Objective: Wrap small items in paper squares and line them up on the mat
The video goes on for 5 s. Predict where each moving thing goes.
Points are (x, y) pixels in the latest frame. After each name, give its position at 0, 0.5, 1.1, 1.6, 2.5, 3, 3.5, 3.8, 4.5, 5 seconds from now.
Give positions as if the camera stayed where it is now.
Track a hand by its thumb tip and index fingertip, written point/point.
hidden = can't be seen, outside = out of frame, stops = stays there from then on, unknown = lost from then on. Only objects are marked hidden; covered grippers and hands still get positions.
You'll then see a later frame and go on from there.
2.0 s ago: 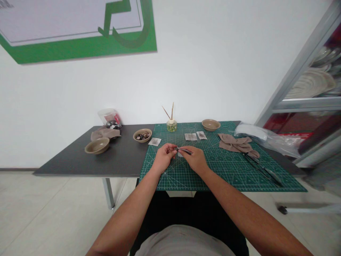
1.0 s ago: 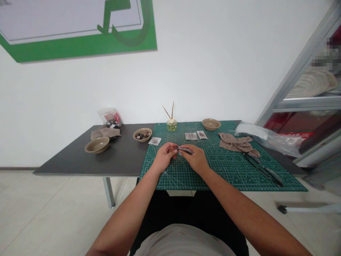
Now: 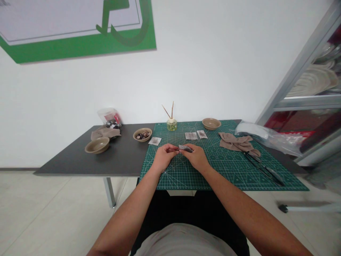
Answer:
small paper square: (183, 148) (183, 148) (183, 148) (184, 147) (183, 147) (184, 147) (185, 147) (182, 149) (181, 157) (181, 155)
small dark brown bead: (177, 149) (177, 150) (177, 149) (178, 149) (177, 149) (178, 149) (176, 147) (173, 146) (176, 151) (183, 152)
left hand: (180, 152)/(178, 149) (180, 153)/(178, 151) (180, 152)/(178, 152) (180, 152)/(178, 151) (180, 153)/(178, 152) (180, 153)/(179, 152) (178, 151)/(177, 149) (176, 149)/(173, 144) (177, 156)/(179, 152) (180, 155)/(183, 154)
right hand: (181, 150)/(180, 150) (181, 149)/(180, 151) (181, 149)/(181, 152) (182, 149)/(182, 151) (181, 150)/(182, 151) (182, 150)/(183, 151) (184, 149)/(186, 144) (185, 149)/(188, 141) (178, 152)/(180, 152) (185, 155)/(184, 157)

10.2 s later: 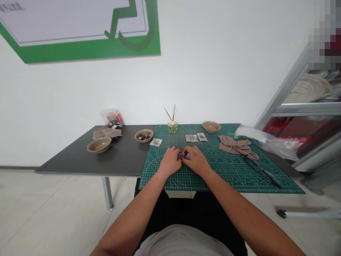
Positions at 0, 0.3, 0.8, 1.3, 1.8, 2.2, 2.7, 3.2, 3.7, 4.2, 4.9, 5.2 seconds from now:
small paper square: (181, 157) (182, 157) (181, 157) (182, 157) (184, 159) (186, 153) (196, 145) (177, 137) (172, 140) stops
small paper square: (156, 142) (156, 142) (156, 142) (156, 142) (156, 142) (156, 142) (156, 142) (156, 142) (156, 142) (155, 142) (186, 149) (186, 153)
small dark brown bead: (184, 154) (182, 155) (183, 154) (182, 154) (178, 152) (177, 150) (172, 151) (168, 149) (171, 149) (162, 147) (173, 147) (175, 149)
left hand: (179, 158)/(182, 156) (178, 158)/(182, 157) (179, 158)/(182, 156) (181, 158)/(182, 156) (179, 154)/(180, 152) (178, 153)/(179, 148) (175, 153)/(174, 149) (174, 149)/(172, 147) (175, 151)/(174, 149) (167, 147)/(164, 146) (176, 148)/(174, 146) (178, 152)/(176, 148)
right hand: (183, 157)/(183, 158) (182, 158)/(182, 160) (183, 157)/(184, 159) (185, 155)/(184, 152) (186, 155)/(186, 155) (187, 151)/(185, 149) (196, 146)/(201, 141) (178, 138)/(178, 133) (174, 140)/(176, 136) (160, 143)/(158, 139) (188, 150)/(186, 146) (186, 152)/(184, 150)

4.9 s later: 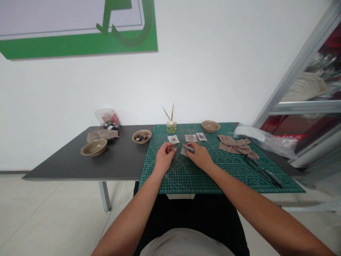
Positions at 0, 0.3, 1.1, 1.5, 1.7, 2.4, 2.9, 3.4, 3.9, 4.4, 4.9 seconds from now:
small paper square: (186, 149) (186, 154) (179, 151) stops
left hand: (176, 149)/(174, 147) (177, 152)/(176, 149) (178, 154)/(178, 153) stops
right hand: (188, 151)/(186, 146) (186, 153)/(183, 151) (184, 156)/(177, 148) (184, 156)/(177, 147) (183, 156)/(177, 147) stops

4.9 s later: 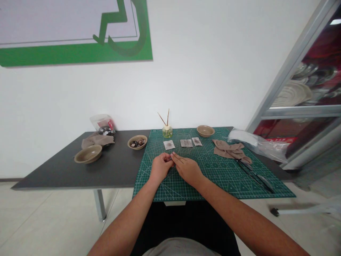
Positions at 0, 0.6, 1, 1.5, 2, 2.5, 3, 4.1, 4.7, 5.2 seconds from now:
small paper square: (172, 156) (175, 155) (177, 155) (174, 155) (173, 154) (174, 154) (172, 155) (176, 154) (177, 158) (178, 159)
right hand: (178, 163)/(170, 155) (179, 162)/(172, 154) (181, 157)/(177, 150) (179, 161)/(172, 153) (178, 162)/(171, 153) (178, 162)/(171, 152) (178, 163)/(170, 153) (182, 159)/(175, 152) (179, 160)/(173, 157) (178, 160)/(175, 156)

